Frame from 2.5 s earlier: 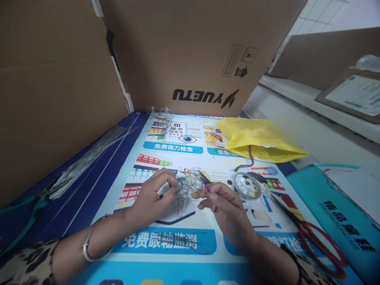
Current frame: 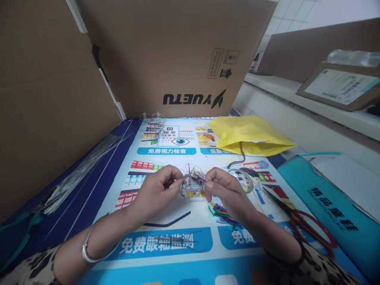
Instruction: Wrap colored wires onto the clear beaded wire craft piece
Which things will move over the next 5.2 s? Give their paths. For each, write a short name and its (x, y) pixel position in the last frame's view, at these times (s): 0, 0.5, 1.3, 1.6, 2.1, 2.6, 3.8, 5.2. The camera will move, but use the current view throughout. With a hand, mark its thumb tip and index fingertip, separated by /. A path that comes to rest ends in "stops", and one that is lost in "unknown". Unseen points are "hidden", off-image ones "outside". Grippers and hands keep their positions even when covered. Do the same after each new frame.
clear beaded wire craft piece: (192, 182) (198, 182) (196, 184) (192, 192) (190, 185) (184, 186) (187, 179) (184, 177)
purple wire: (201, 180) (203, 177) (207, 168) (205, 167) (196, 168) (188, 179) stops
left hand: (180, 181)/(181, 182) (184, 186)/(196, 174) (188, 177)/(192, 171) (185, 181)/(191, 173) (179, 184)/(192, 185) (187, 176)/(186, 176) (185, 184)/(184, 179) (181, 187)/(187, 179)
right hand: (206, 181)/(208, 187) (208, 179)/(210, 186) (211, 170)/(211, 175) (208, 169)/(209, 173) (200, 173)/(200, 176) (194, 194)/(187, 194) (199, 184)/(196, 183) (194, 182)/(188, 179)

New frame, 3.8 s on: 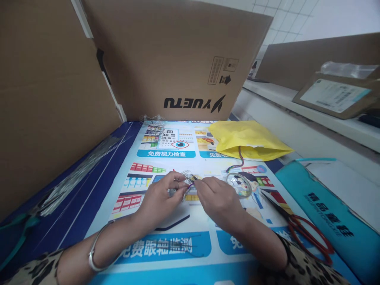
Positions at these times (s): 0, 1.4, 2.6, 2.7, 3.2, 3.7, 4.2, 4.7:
clear beaded wire craft piece: (186, 182) (184, 180) (182, 187) (182, 187) (185, 185) (184, 185) (182, 188) (183, 193)
right hand: (199, 188)/(195, 186) (194, 185)/(188, 183) (188, 191)/(189, 201) (188, 190)/(187, 197) (200, 186)/(199, 193) (193, 192)/(189, 196) (191, 192)/(186, 194) (191, 189)/(187, 192)

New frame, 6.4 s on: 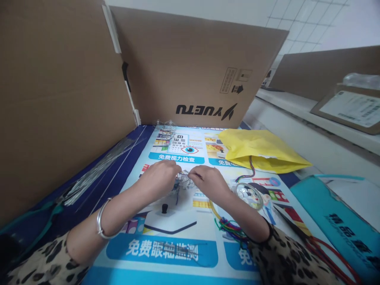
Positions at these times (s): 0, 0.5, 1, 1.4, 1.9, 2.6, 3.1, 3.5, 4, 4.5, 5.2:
clear beaded wire craft piece: (183, 182) (184, 187) (184, 187) (185, 186) (185, 187) (183, 188) (184, 189) (188, 189) (190, 190) (190, 181) (183, 191)
purple wire: (186, 174) (186, 177) (187, 178) (188, 176) (190, 178) (191, 178) (189, 178) (190, 178) (190, 178) (190, 171) (191, 180)
left hand: (171, 175)/(178, 177) (178, 179)/(180, 182) (182, 182)/(182, 184) (186, 172)/(183, 179) (189, 179)/(190, 180) (187, 182)/(186, 183) (189, 179)/(183, 177) (185, 177)/(186, 177) (186, 176)/(188, 176) (183, 169)/(178, 180) (188, 181)/(190, 183)
right hand: (192, 175)/(190, 180) (192, 178)/(188, 181) (194, 176)/(190, 181) (196, 175)/(193, 180) (196, 179)/(195, 184) (194, 178)/(188, 181) (196, 181)/(193, 185) (195, 176)/(191, 179) (194, 178)/(189, 181) (203, 174)/(199, 175) (198, 183)/(195, 186)

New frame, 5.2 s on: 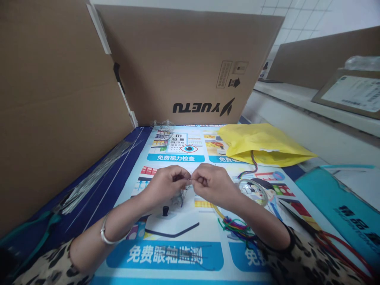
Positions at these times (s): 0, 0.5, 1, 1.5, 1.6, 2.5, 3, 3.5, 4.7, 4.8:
clear beaded wire craft piece: (182, 192) (182, 192) (182, 192) (186, 190) (186, 190) (190, 180) (188, 177) stops
purple wire: (191, 180) (189, 177) (188, 180) (187, 175) (186, 175) (190, 175) (184, 171) (189, 173) (184, 176) (184, 176)
left hand: (187, 181)/(189, 183) (184, 182)/(186, 185) (189, 182)/(183, 179) (186, 178)/(183, 178) (185, 177)/(183, 177) (182, 171)/(178, 173) (181, 165)/(175, 165) (185, 171)/(180, 170) (174, 171)/(174, 169) (169, 168)/(170, 166)
right hand: (198, 182)/(195, 186) (195, 179)/(189, 179) (194, 184)/(191, 191) (194, 177)/(188, 179) (193, 178)/(186, 180) (202, 180)/(200, 182) (213, 182)/(210, 187) (245, 216)/(243, 222) (249, 223)/(247, 229) (249, 221)/(247, 227)

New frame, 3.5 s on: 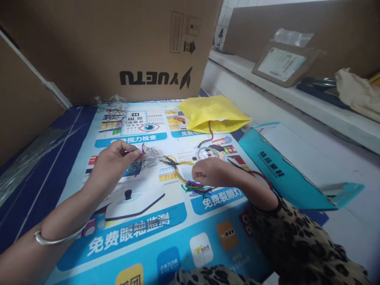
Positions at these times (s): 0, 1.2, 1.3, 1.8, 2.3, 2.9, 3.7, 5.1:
bundle of colored wires: (198, 188) (198, 188) (198, 188) (198, 188) (198, 188) (198, 188) (198, 188) (189, 183)
left hand: (141, 151)/(136, 151) (128, 153)/(128, 151) (120, 152)/(122, 149) (123, 162)/(129, 166) (126, 169)/(131, 168) (125, 175)/(129, 169) (127, 176)/(129, 171) (118, 172)/(124, 171)
right hand: (202, 176)/(201, 182) (205, 181)/(204, 185) (205, 179)/(204, 184) (210, 179)/(209, 183) (208, 180)/(208, 184) (208, 180)/(206, 184) (212, 185)/(208, 190) (193, 186)/(197, 186)

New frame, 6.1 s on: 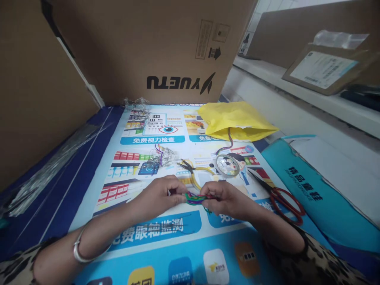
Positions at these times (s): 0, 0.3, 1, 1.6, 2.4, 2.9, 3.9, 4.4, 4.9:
bundle of colored wires: (198, 199) (196, 198) (201, 203) (202, 202) (230, 198) (228, 196) stops
green wire: (192, 197) (191, 196) (189, 197) (191, 195) (187, 205) (190, 207) (179, 202) (188, 203) (171, 195)
left hand: (185, 196)/(187, 197) (181, 195)/(185, 199) (178, 196)/(184, 199) (178, 193)/(181, 196) (179, 193)/(177, 196) (182, 196)/(181, 198) (174, 200)/(179, 202) (152, 175)/(157, 177) (148, 170)/(152, 173)
right hand: (202, 205)/(203, 204) (204, 203)/(206, 204) (213, 209)/(217, 209) (209, 205)/(209, 207) (236, 198)/(234, 201) (239, 191)/(247, 199) (213, 185)/(218, 185) (172, 179)/(174, 187) (161, 173)/(160, 171)

